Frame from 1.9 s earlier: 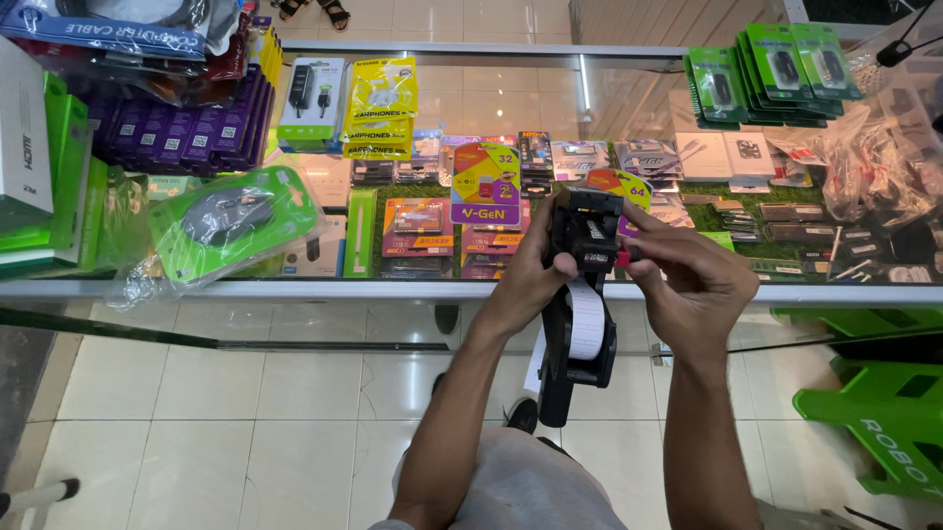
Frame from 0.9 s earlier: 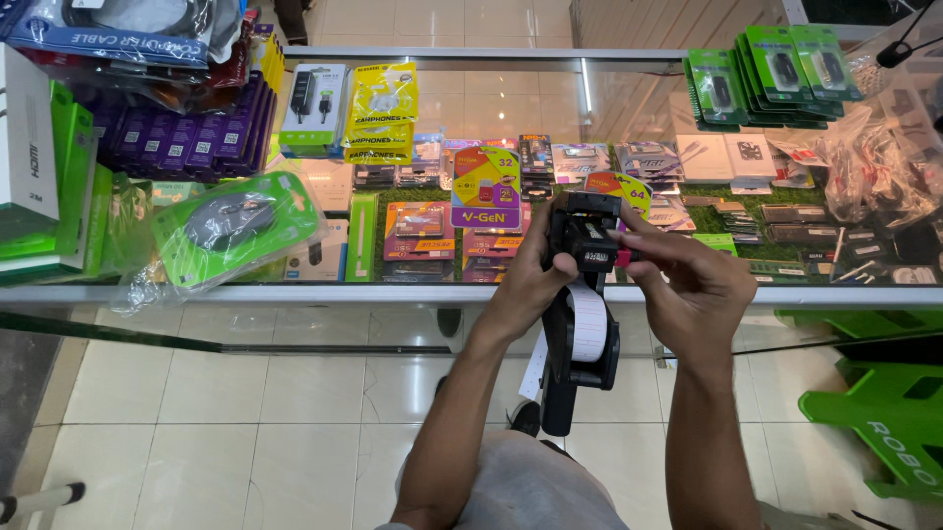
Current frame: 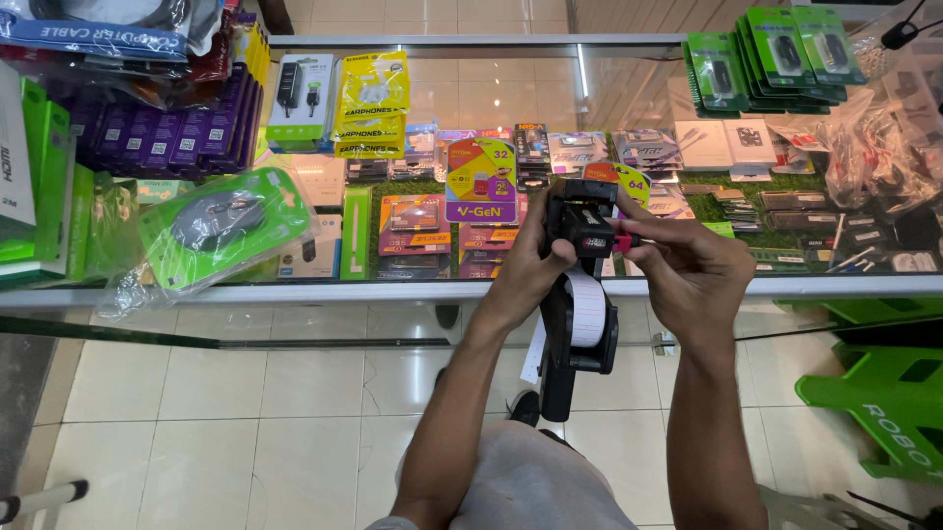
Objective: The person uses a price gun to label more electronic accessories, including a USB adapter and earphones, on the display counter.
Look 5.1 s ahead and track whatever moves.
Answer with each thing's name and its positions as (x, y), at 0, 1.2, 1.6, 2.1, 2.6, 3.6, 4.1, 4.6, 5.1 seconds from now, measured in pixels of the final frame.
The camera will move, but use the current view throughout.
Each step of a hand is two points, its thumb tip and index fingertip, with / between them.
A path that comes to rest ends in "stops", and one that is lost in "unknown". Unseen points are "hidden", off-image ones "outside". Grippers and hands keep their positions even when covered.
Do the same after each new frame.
black price gun: (579, 287) (580, 298) (580, 302) (578, 300) (574, 299) (571, 297) (565, 298) stops
left hand: (556, 242)/(566, 174) (559, 263)/(570, 182) (559, 267)/(570, 186) (556, 265)/(564, 180) (551, 264)/(564, 181) (547, 263)/(557, 183) (540, 260)/(557, 186) (530, 260)/(548, 184) (535, 259)/(550, 183)
right hand: (624, 242)/(630, 224) (626, 261)/(635, 237) (633, 269)/(633, 248) (630, 269)/(628, 249) (626, 263)/(624, 245) (619, 254)/(620, 237) (615, 256)/(619, 237) (605, 257)/(612, 236) (600, 257)/(613, 242)

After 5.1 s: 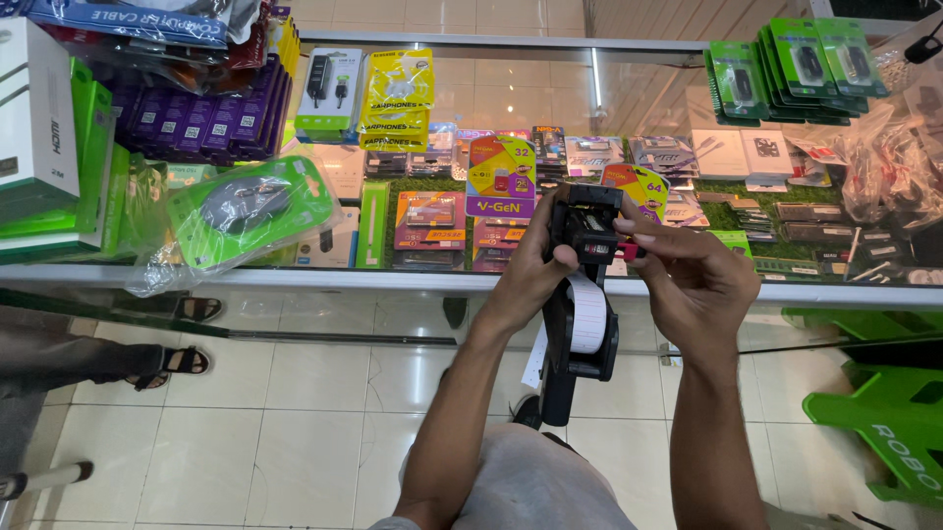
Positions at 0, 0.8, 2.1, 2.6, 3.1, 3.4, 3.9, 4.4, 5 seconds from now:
black price gun: (581, 291) (582, 280) (589, 238) (631, 222) (641, 216) (643, 220) (686, 201) (718, 200) (713, 199)
V-Gen 32GB memory card pack: (501, 177) (501, 177) (501, 177) (501, 177) (501, 177) (501, 177) (501, 177) (506, 174) (510, 149)
small white price sticker: hidden hidden hidden hidden hidden (563, 145) (580, 267) (629, 211) (591, 204)
left hand: (558, 251)/(572, 179) (558, 249)/(561, 170) (473, 219)/(495, 170) (515, 170)/(527, 127) (571, 163)/(573, 145) (559, 154)/(562, 153) (576, 274)/(585, 145) (543, 181)/(487, 134) (519, 177)/(485, 153)
right hand: (623, 251)/(637, 237) (628, 257)/(620, 219) (561, 282)/(566, 297) (580, 281)/(575, 295) (609, 290)/(605, 301) (605, 286)/(599, 300) (586, 257)/(599, 254) (616, 239)/(622, 249) (593, 234)/(609, 234)

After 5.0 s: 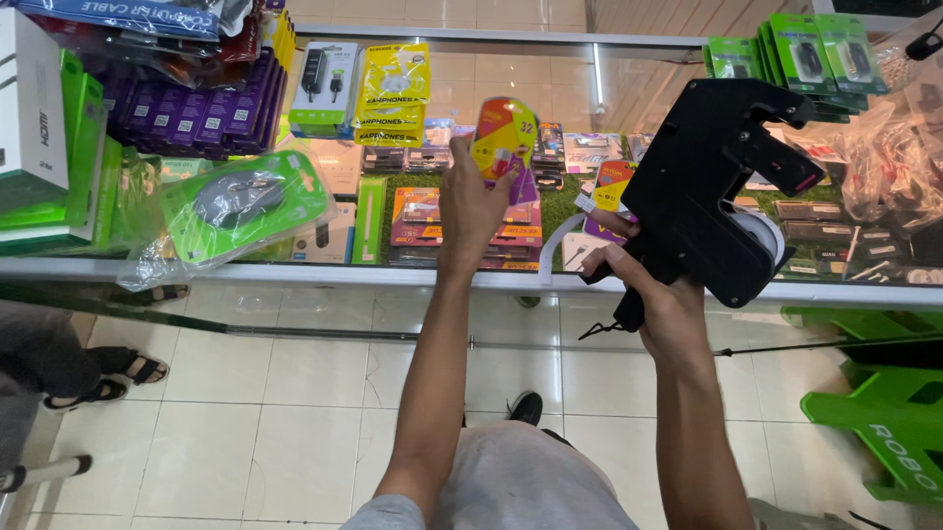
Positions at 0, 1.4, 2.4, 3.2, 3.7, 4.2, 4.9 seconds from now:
black price gun: (707, 199) (759, 194) (724, 198) (677, 219) (650, 205) (650, 199) (610, 211)
V-Gen 32GB memory card pack: (505, 147) (579, 203) (573, 220) (477, 94) stops
V-Gen 32GB memory card pack: hidden (499, 165) (499, 165) (499, 165) (515, 163) (512, 201) (510, 213)
small white price sticker: (585, 203) (611, 186) (579, 207) hidden hidden hidden hidden
left hand: (515, 176)/(481, 151) (567, 208)/(568, 174) (589, 201)/(578, 223) (475, 60)/(444, 45) (512, 100)/(473, 89) (552, 247)/(524, 209) (596, 207)/(572, 167)
right hand: (587, 233)/(603, 233) (628, 258)/(621, 195) (604, 257)/(590, 214) (596, 264)/(570, 259) (582, 250)/(558, 261) (599, 233)/(593, 268) (575, 243)/(570, 254)

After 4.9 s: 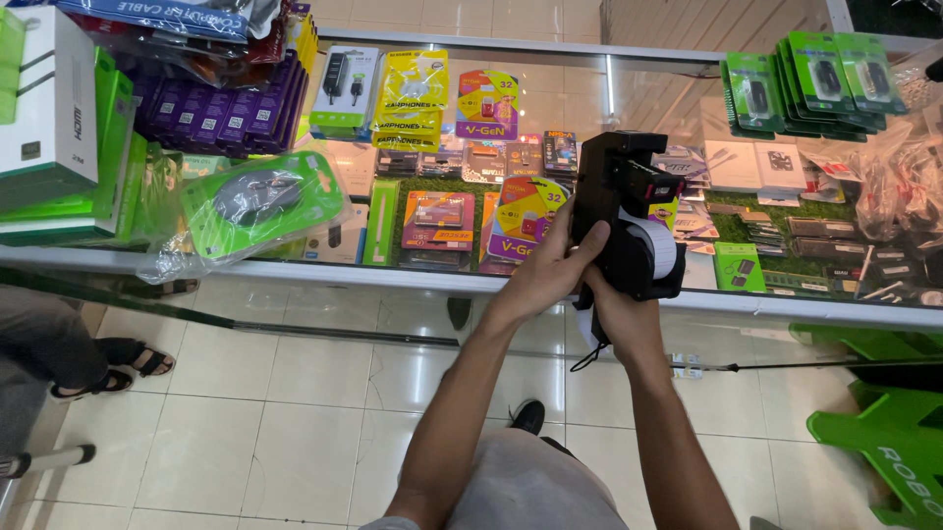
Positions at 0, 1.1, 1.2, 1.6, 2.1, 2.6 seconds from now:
black price gun: (623, 221) (635, 222) (648, 223) (665, 228) (667, 235) (724, 230)
small white price sticker: hidden hidden hidden hidden (596, 152) (585, 283)
left hand: (610, 216)/(586, 175) (605, 237)/(599, 189) (584, 210)/(600, 180) (600, 169)/(599, 139) (582, 157)/(584, 152) (593, 287)/(600, 164)
right hand: (587, 251)/(582, 262) (577, 268)/(580, 279) (595, 278)/(589, 302) (660, 311)/(642, 316) (654, 322)/(632, 319) (625, 280)/(627, 279)

